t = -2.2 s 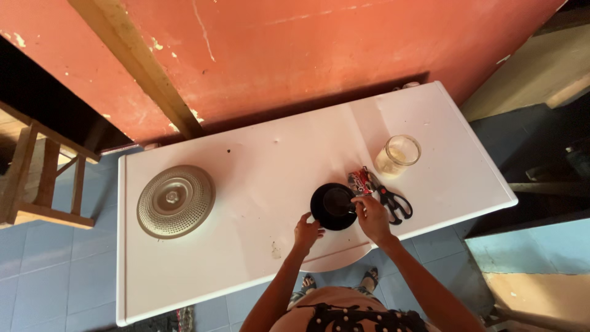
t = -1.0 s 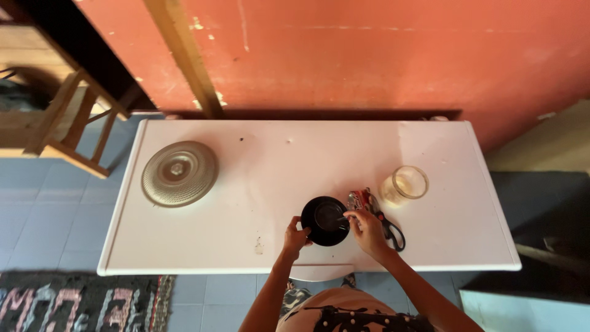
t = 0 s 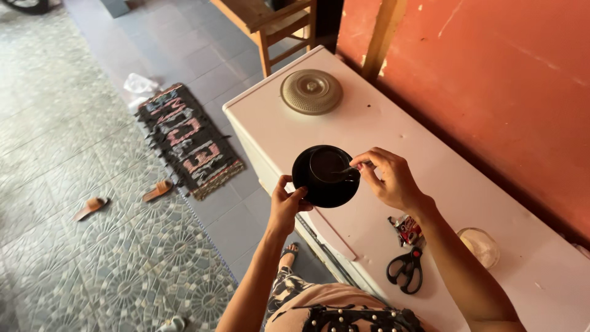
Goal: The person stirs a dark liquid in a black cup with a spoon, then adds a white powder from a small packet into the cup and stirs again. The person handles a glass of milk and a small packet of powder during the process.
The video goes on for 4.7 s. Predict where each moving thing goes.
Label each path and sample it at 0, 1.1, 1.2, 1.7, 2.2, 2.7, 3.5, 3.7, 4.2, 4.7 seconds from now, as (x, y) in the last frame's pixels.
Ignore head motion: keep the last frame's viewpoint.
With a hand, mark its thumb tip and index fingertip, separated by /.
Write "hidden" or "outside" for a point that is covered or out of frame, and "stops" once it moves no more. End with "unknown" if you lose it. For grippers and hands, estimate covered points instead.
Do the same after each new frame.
black cup with saucer: (327, 173) (372, 180) (377, 180) (393, 179) (402, 183) (403, 187) (406, 184) (402, 182) (392, 177) (384, 170)
metal spoon: (348, 170) (391, 167) (400, 164) (413, 175) (440, 179) (436, 173) (438, 171) (447, 183) (437, 174) (426, 184)
left hand: (304, 187)/(299, 180) (340, 179)/(340, 171) (342, 179)/(342, 171) (353, 178)/(354, 170) (359, 183)/(360, 175) (363, 187)/(363, 179) (363, 179)/(364, 170) (360, 177)/(363, 169) (355, 174)/(359, 166) (351, 170)/(353, 164)
right hand: (362, 165)/(355, 163) (406, 171)/(400, 163) (414, 168)/(409, 161) (430, 179)/(425, 171) (455, 182)/(453, 179) (448, 177)/(443, 169) (458, 178)/(454, 171) (460, 183)/(453, 180) (450, 174)/(450, 171) (445, 178)/(433, 177)

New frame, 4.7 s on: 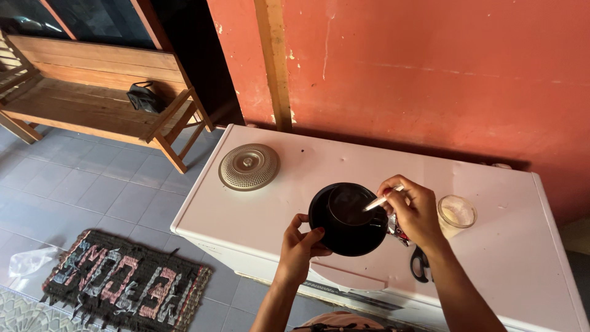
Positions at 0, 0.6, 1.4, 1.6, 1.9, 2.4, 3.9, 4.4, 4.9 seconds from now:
black cup with saucer: (349, 215) (346, 216) (347, 220) (349, 218) (356, 217) (377, 215) (357, 196) (349, 189) (357, 195)
metal spoon: (378, 202) (371, 204) (373, 207) (371, 212) (380, 200) (397, 207) (372, 190) (371, 181) (370, 176)
left hand: (320, 227)/(317, 220) (318, 229)/(313, 222) (320, 231)/(316, 224) (323, 230)/(318, 223) (328, 229)/(322, 221) (350, 227)/(345, 221) (332, 208)/(328, 203) (323, 200)/(319, 195) (331, 206)/(328, 200)
right hand: (386, 190)/(379, 194) (381, 200)/(377, 201) (380, 203)/(378, 204) (374, 207)/(372, 208) (388, 196)/(385, 194) (403, 202)/(399, 204) (379, 184)/(375, 184) (380, 176)/(377, 177) (378, 171)/(373, 171)

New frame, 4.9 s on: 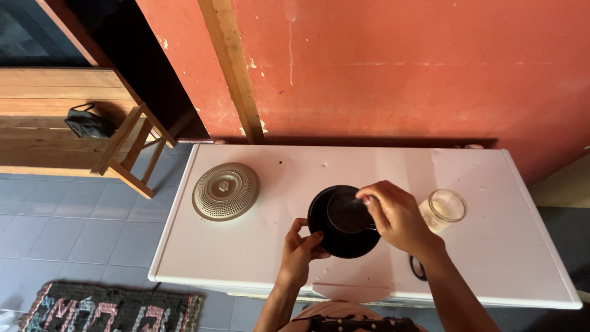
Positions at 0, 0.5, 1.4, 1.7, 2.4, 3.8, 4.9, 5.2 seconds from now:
black cup with saucer: (346, 219) (349, 227) (346, 225) (343, 229) (344, 235) (365, 241) stops
metal spoon: (358, 200) (362, 224) (373, 228) (368, 242) stops
black-handled scissors: (417, 267) (417, 267) (417, 267) (417, 267) (417, 267) (445, 297) outside outside
left hand: (320, 232)/(315, 224) (324, 239)/(321, 233) (323, 238)/(321, 230) (323, 239)/(322, 234) (327, 241)/(325, 235) (369, 287)/(369, 274) (409, 326)/(408, 286) (403, 320)/(407, 284)
right hand: (366, 198)/(361, 197) (372, 223)/(368, 223) (393, 229)/(391, 209) (373, 237)/(368, 230) (367, 243)/(363, 239) (437, 311)/(447, 312) outside outside

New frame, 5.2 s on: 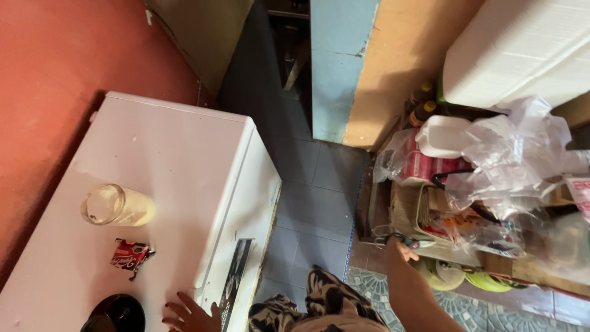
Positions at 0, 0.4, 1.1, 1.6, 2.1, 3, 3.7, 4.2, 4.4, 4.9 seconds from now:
black-handled scissors: (406, 241) (416, 248) hidden hidden (402, 234) (402, 234) hidden hidden hidden hidden
glass jar of pale powder: (117, 206) (117, 206) (117, 206) (137, 209) (272, 164) (516, 205) (187, 267) outside outside outside
red and black sachet: (132, 255) (132, 255) (132, 255) (132, 255) (132, 255) (132, 255) (132, 255) (150, 236) (154, 235) (155, 240)
left hand: (214, 299)/(176, 287) (210, 307)/(171, 295) outside outside (214, 304)/(195, 281) unknown
right hand: (395, 230)/(413, 249) (403, 229)/(421, 245) (225, 202)/(240, 185) (142, 207)/(141, 186) (290, 169)/(293, 146) (525, 222)/(541, 197) (180, 256)/(153, 249) (148, 248)/(127, 245) (143, 243)/(138, 243) (142, 239)/(139, 242)

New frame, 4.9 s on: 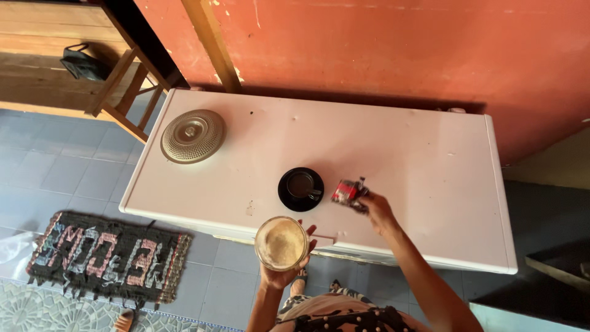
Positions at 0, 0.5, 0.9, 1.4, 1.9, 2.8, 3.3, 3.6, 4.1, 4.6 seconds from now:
glass jar of pale powder: (282, 243) (303, 253) (265, 255) (224, 245) (220, 241) (227, 267) (252, 252) (245, 242) (229, 203) (225, 188)
red and black sachet: (348, 194) (323, 222) (291, 225) (258, 226) (259, 221) (263, 232) (286, 221) (278, 220) (266, 194) (254, 182)
small dark wrapper scrap: hidden (356, 205) (356, 205) (356, 205) (281, 221) hidden hidden hidden hidden hidden
left hand: (263, 238)/(299, 222) (283, 233)/(307, 231) (251, 245)/(276, 235) (212, 238)/(238, 229) (208, 232)/(234, 225) (224, 277)/(236, 244) (243, 235)/(263, 228) (230, 227)/(255, 222) (214, 195)/(237, 196) (203, 184)/(213, 188)
right hand: (358, 196)/(353, 192) (325, 229)/(325, 222) (290, 233)/(291, 217) (348, 208)/(350, 198) (286, 224)/(286, 219) (260, 235)/(264, 212) (275, 225)/(273, 201) (268, 218)/(266, 218) (259, 190)/(260, 188) (244, 177)/(245, 175)

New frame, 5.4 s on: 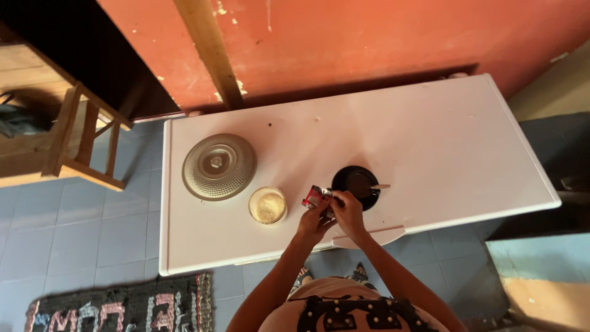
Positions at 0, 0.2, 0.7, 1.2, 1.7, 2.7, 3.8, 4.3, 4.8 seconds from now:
metal spoon: (379, 186) (379, 186) (372, 177) (371, 186) (363, 177) (372, 174) (371, 189) (364, 177) (376, 186)
red and black sachet: (316, 197) (317, 204) (306, 219) (298, 231) (306, 227) (305, 226) (306, 231) (308, 231) (310, 229)
left hand: (324, 200)/(327, 203) (323, 205)/(326, 207) (311, 219)/(313, 221) (304, 231)/(307, 228) (311, 232)/(315, 230) (311, 232)/(310, 231) (312, 235)/(312, 236) stops
right hand: (331, 198)/(332, 193) (338, 205)/(338, 196) (373, 178)/(371, 171) (376, 192)/(372, 187) (368, 181)/(363, 175) (376, 175)/(373, 171) (374, 189)/(371, 185) (369, 180)/(366, 175) (386, 182)/(381, 181)

